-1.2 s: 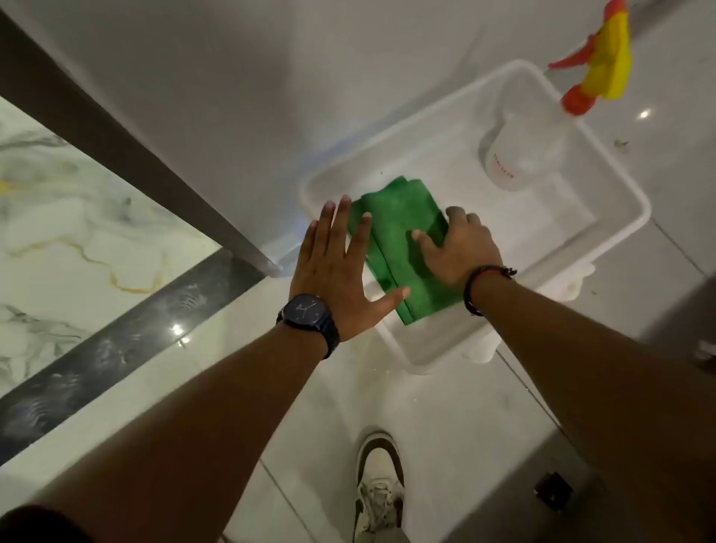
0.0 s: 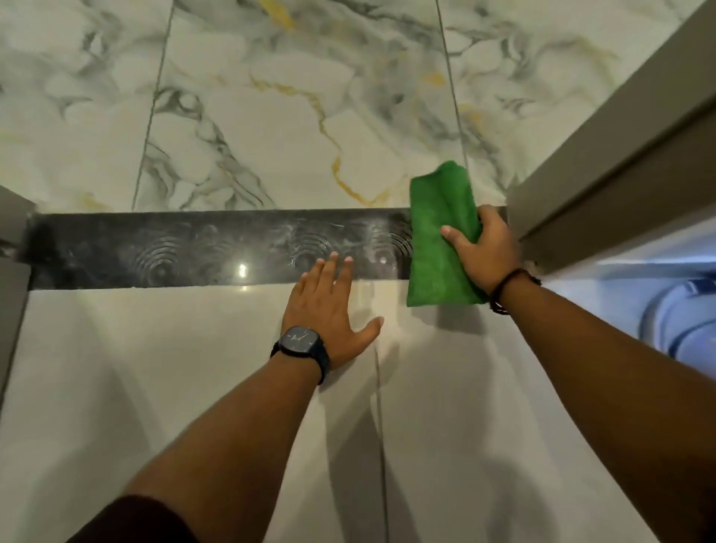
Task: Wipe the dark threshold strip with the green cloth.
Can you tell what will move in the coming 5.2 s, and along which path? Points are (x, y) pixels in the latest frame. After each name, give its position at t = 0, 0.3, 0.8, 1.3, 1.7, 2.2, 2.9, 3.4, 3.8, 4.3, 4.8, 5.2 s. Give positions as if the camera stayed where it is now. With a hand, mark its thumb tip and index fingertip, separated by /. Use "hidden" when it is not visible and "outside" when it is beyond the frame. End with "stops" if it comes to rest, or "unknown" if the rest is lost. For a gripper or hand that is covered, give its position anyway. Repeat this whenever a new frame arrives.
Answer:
green cloth: (445, 235) (451, 254) (415, 252) (453, 266) (411, 251) (400, 268) (303, 252) (347, 248) (281, 239) (274, 262) (182, 245) (211, 255)
left hand: (378, 314)/(346, 253) (355, 305)/(312, 255) (342, 309)/(303, 265) (340, 312)/(297, 263) (343, 316)/(296, 265) (305, 320)/(250, 271) (271, 318)/(208, 279) (193, 320)/(124, 293) (193, 318)/(123, 292) (145, 320)/(79, 293) (141, 321)/(70, 293) (135, 321)/(67, 292)
right hand: (442, 228)/(458, 223) (451, 243)/(479, 207) (388, 246)/(394, 212) (434, 261)/(443, 230) (385, 244)/(389, 212) (380, 272)/(376, 239) (284, 270)/(273, 241) (329, 253)/(328, 223) (259, 249)/(253, 219) (259, 276)/(253, 245) (161, 259)/(153, 230) (208, 282)/(192, 256)

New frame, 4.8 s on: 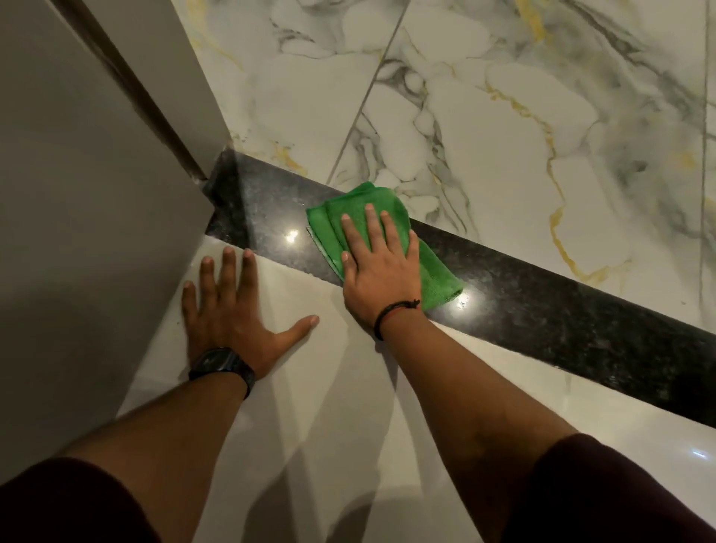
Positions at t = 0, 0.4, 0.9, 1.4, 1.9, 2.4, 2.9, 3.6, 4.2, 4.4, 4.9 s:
green cloth: (375, 246) (405, 272) (308, 229) (338, 218) (292, 229) (311, 211) (391, 249) (513, 313) (625, 366) (672, 355) (608, 433)
left hand: (311, 318)/(244, 254) (309, 317)/(243, 252) (311, 316)/(237, 251) (310, 315)/(235, 253) (312, 318)/(229, 252) (315, 316)/(230, 251) (311, 319)/(230, 255) (423, 349)/(329, 299) (505, 393)/(413, 327) (505, 395)/(413, 329) (511, 400)/(427, 330)
right hand: (349, 254)/(349, 217) (390, 301)/(381, 263) (280, 244)/(275, 208) (306, 229)/(308, 192) (271, 255)/(264, 222) (277, 223)/(277, 188) (369, 263)/(365, 233) (493, 329)/(485, 297) (602, 379)/(594, 343) (646, 340)/(653, 310) (588, 455)/(574, 408)

